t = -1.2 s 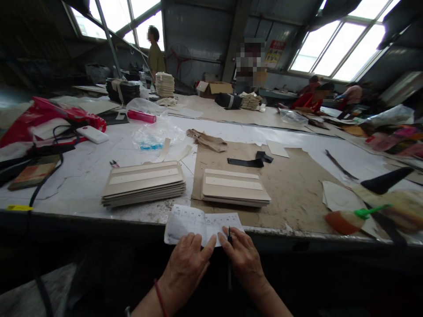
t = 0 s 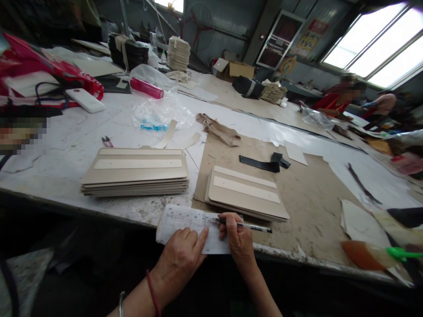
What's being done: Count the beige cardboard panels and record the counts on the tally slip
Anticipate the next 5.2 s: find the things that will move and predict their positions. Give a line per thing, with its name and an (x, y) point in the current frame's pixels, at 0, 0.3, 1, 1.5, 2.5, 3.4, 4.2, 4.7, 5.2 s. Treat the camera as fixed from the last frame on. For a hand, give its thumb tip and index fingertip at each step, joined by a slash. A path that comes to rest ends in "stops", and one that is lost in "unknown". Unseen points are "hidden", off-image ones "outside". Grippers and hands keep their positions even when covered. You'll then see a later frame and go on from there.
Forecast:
right hand: (229, 215)/(218, 218) (220, 219)/(217, 218) (222, 217)/(219, 222) (219, 217)/(217, 222) (220, 217)/(218, 223) (222, 217)/(219, 223) (221, 218)/(219, 223) (218, 216)/(219, 223) (221, 214)/(221, 223)

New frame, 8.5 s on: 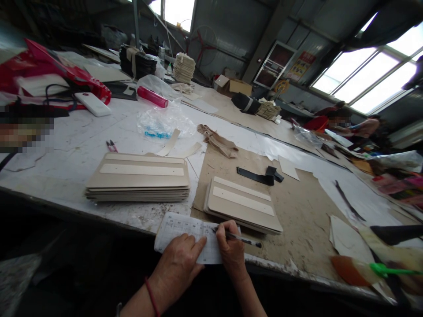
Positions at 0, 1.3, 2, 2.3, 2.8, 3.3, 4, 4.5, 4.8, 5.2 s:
black and clear pen: (237, 238) (237, 237) (237, 237) (237, 237) (238, 238) (246, 233) (240, 237) stops

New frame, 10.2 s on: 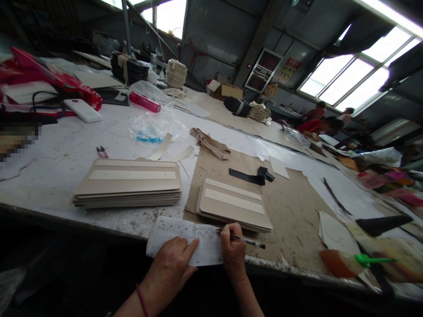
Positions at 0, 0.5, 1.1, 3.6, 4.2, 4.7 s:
white paper tally slip pad: (190, 240) (188, 237) (189, 238) (74, 148) stops
black and clear pen: (241, 239) (237, 237) (238, 237) outside outside outside
small clear pen cap: hidden hidden hidden (98, 254) (140, 313) outside
left hand: (188, 268)/(198, 243) (187, 268)/(198, 242) (188, 268)/(197, 242) (94, 228)/(103, 219) (132, 287)/(160, 283) (129, 284)/(131, 286)
right hand: (227, 227)/(225, 234) (224, 226)/(222, 234) (224, 227)/(222, 234) outside/(119, 300) outside outside

